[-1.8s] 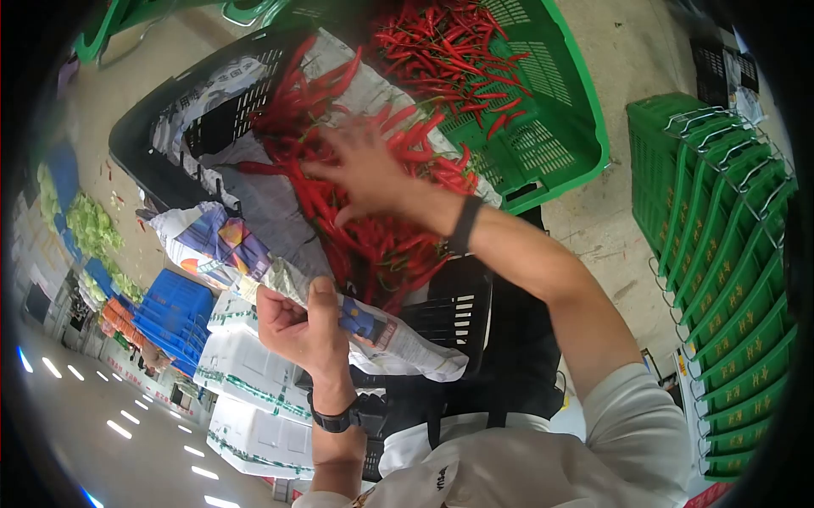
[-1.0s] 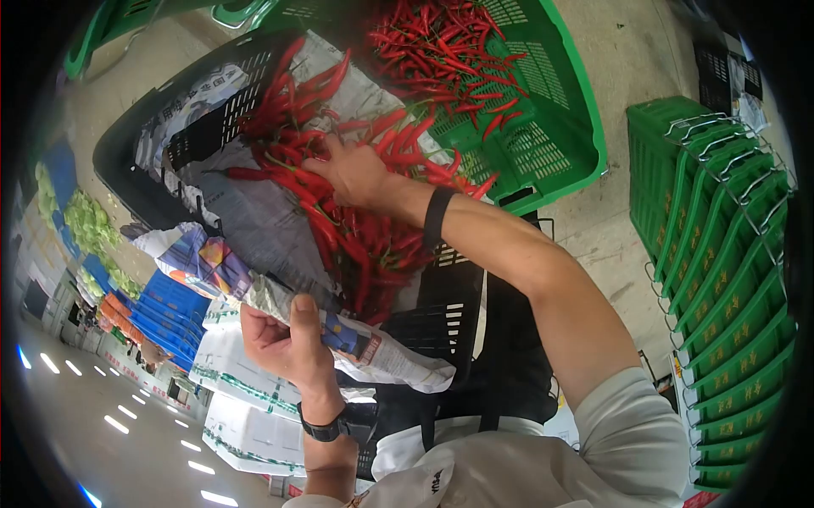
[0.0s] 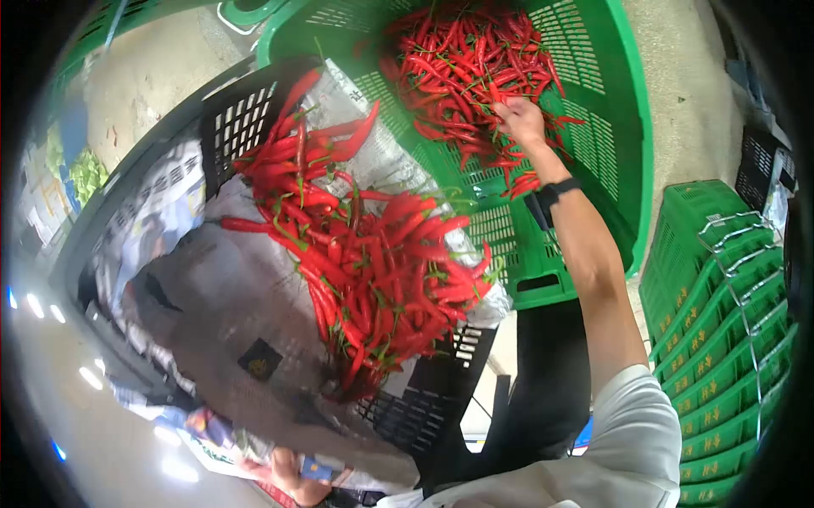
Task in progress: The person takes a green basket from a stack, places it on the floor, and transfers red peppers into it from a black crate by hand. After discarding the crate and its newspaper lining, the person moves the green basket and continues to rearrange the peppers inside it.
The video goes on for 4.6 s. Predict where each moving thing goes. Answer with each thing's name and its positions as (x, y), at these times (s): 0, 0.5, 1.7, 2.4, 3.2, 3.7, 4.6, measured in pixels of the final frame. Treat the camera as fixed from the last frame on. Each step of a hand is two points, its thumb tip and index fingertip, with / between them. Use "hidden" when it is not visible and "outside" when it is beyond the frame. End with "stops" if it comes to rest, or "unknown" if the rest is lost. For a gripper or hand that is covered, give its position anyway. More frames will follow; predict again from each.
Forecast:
black plastic crate: (267, 286) (268, 378) (297, 412) (307, 412) (294, 416) (289, 412) (258, 388)
newspaper lining: (254, 298) (252, 371) (291, 416) (300, 412) (281, 416) (283, 411) (258, 388)
bunch of red peppers: (362, 254) (364, 282) (366, 283) (372, 303) (377, 278) (370, 301) (355, 290)
left hand: (279, 442)/(259, 425) (299, 456)/(277, 440) (289, 438)/(283, 447) (288, 435)/(283, 448) (284, 433)/(278, 443) (282, 429)/(276, 436) (292, 436)/(279, 436)
right hand: (494, 102)/(499, 101) (345, 345)/(315, 310) (419, 330)/(393, 320) (468, 309)/(434, 283) (540, 238)/(536, 218) (424, 264)/(425, 215) (271, 229)/(244, 201)

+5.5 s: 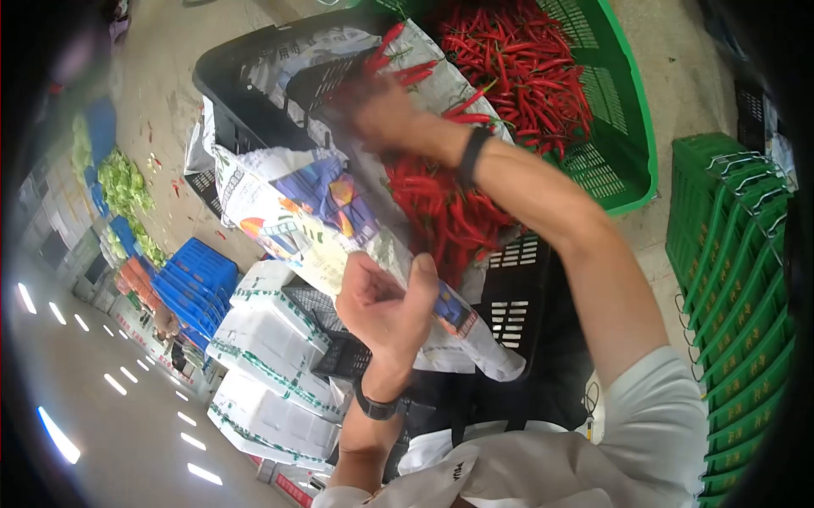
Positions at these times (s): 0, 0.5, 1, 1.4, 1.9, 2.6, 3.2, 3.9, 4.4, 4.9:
black plastic crate: (369, 190) (368, 174) (371, 170) (373, 174) (409, 177) (432, 189) (451, 190) (433, 196) (432, 200) (429, 203)
newspaper lining: (362, 184) (368, 168) (365, 150) (374, 168) (411, 170) (425, 187) (449, 197) (438, 204) stops
bunch of red peppers: (439, 203) (446, 201) (453, 193) (461, 189) (455, 207) (483, 189) (479, 189) (462, 199) (447, 183) (498, 205)
left hand: (424, 254)/(398, 268) (431, 258)/(406, 269) (437, 250)/(411, 263) (421, 256)/(395, 263) (424, 248)/(399, 265) (427, 242)/(404, 269) (440, 235)/(411, 268) (427, 241)/(404, 271) (415, 244)/(398, 272) (421, 244)/(395, 271)
right hand: (367, 131)/(346, 97) (378, 110)/(375, 98) (404, 87)/(388, 74) (465, 57)/(462, 43) (440, 206)/(420, 177) (551, 161)/(535, 134) (453, 240)/(424, 206) (502, 208)/(483, 175) (481, 237)/(467, 226) (537, 204)/(518, 184)

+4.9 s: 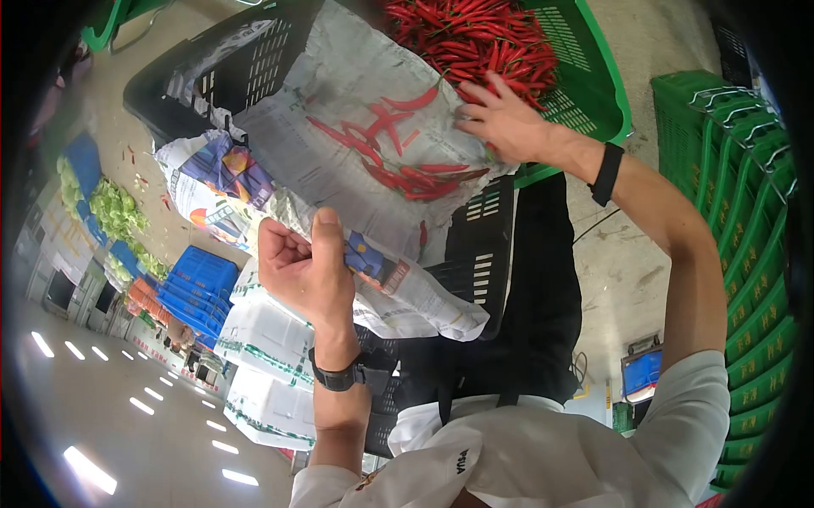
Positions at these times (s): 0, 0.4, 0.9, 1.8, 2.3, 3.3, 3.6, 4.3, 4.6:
black plastic crate: (324, 165) (312, 163) (300, 157) (296, 155) (297, 148) (322, 148) (317, 167) (313, 176) (314, 176)
newspaper lining: (331, 165) (324, 162) (315, 151) (307, 148) (315, 141) (350, 152) (340, 169) (334, 174) (331, 176)
bunch of red peppers: (401, 152) (384, 142) (395, 130) (408, 135) (460, 142) hidden hidden hidden hidden
left hand: (321, 206)/(303, 237) (324, 206)/(303, 237) (329, 204)/(308, 234) (329, 207)/(310, 233) (331, 205)/(309, 236) (308, 222)/(292, 224) (278, 249)/(265, 236) (271, 255)/(263, 244) (271, 260)/(259, 248)
right hand: (489, 152)/(463, 134) (419, 194)/(397, 173) (353, 154)/(347, 150) (462, 94)/(454, 85) (428, 181)/(418, 178) (435, 238)/(430, 238) (481, 143)/(474, 142) (518, 120)/(528, 92) (493, 181)/(491, 151)

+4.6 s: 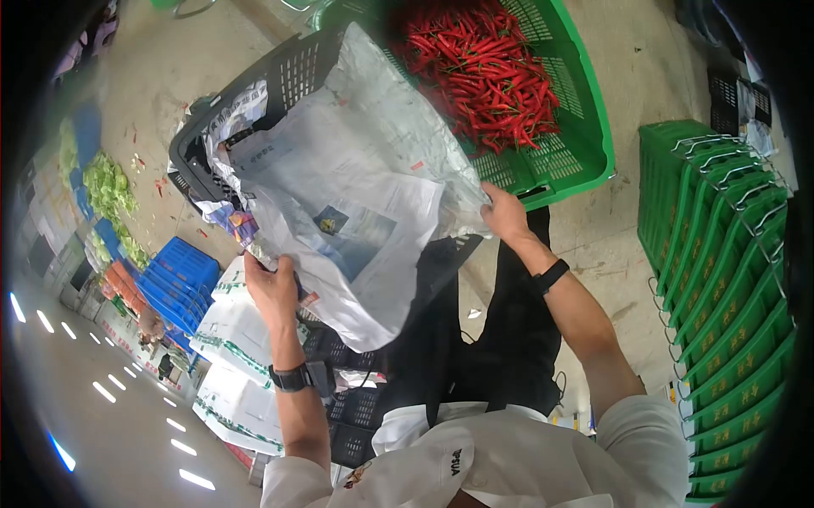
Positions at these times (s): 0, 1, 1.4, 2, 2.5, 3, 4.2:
black plastic crate: (328, 188) (235, 304) (178, 316) (215, 404) (161, 385) (216, 491) (89, 460)
newspaper lining: (343, 190) (242, 304) (188, 317) (222, 403) (167, 371) (203, 460) (97, 457)
left hand: (282, 257)/(271, 245) (255, 383)/(247, 377) (245, 401)/(235, 390) (194, 361)/(194, 347) (143, 341)/(136, 330) (135, 413)/(133, 400) outside
right hand: (480, 211)/(481, 185) (306, 373)/(331, 313) (358, 408)/(362, 389) (316, 413)/(318, 409) (248, 420)/(248, 410) (297, 499)/(298, 488) unknown

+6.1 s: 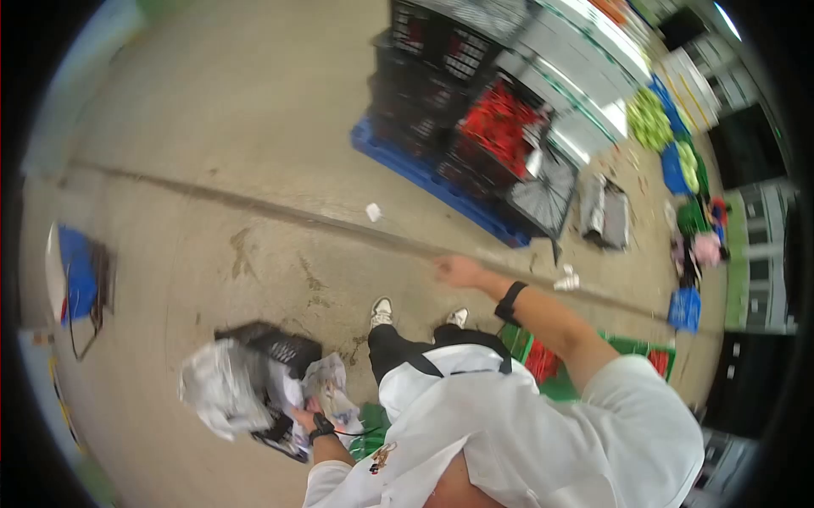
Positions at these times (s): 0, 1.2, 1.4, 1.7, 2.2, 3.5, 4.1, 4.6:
black plastic crate: (499, 130) (499, 130) (499, 130) (499, 124) (511, 124) (568, 205) (605, 278) (597, 301)
bunch of red peppers: (500, 124) (500, 124) (500, 124) (503, 119) (516, 120) (574, 198) (612, 281) (601, 305)
left hand: (288, 404)/(299, 397) (473, 159)/(459, 163) (458, 136)/(448, 143) (451, 137)/(448, 145) (482, 145)/(476, 147) (549, 159)/(546, 154) (625, 255)/(627, 252) (615, 293)/(617, 290)
right hand: (438, 277)/(435, 265) (560, 336)/(557, 336) (581, 222)/(580, 225) (537, 137)/(538, 150) (537, 139)/(538, 145) (581, 232)/(578, 239) (594, 313)/(587, 317) (581, 324)/(576, 325)

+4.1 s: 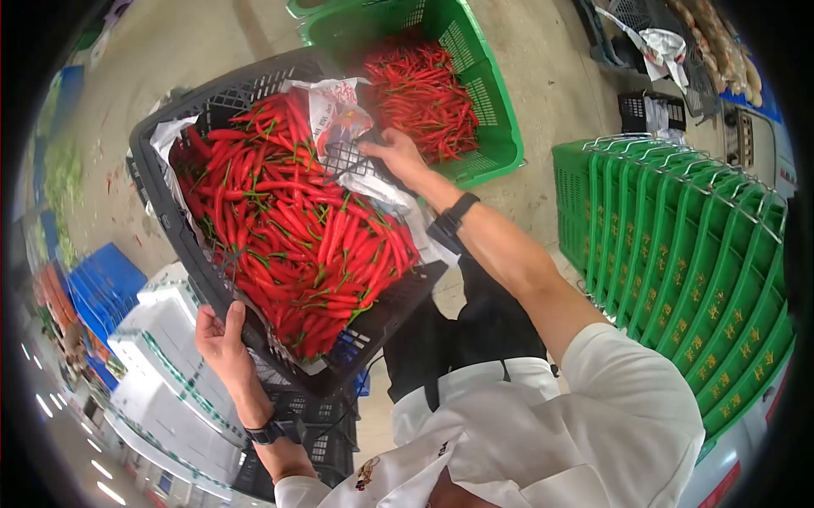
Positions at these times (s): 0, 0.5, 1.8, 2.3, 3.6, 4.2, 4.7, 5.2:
black plastic crate: (286, 216) (294, 123) (285, 102) (274, 107) (265, 104) (266, 97) (269, 88) (276, 78)
bunch of red peppers: (290, 226) (304, 126) (304, 103) (307, 106) (296, 99) (294, 104) (291, 94) (287, 87)
left hand: (236, 303)/(228, 312) (283, 152)/(274, 161) (302, 117)/(289, 127) (283, 121)/(271, 130) (272, 119)/(261, 128) (274, 116)/(262, 126) (284, 107)/(272, 119) (283, 103)/(266, 120)
right hand: (361, 145)/(376, 146) (361, 85)/(364, 86) (342, 114)/(374, 95) (410, 73)/(418, 68) (355, 114)/(363, 87) (363, 100)/(371, 97) (315, 169)/(319, 110) (300, 146)/(317, 96)

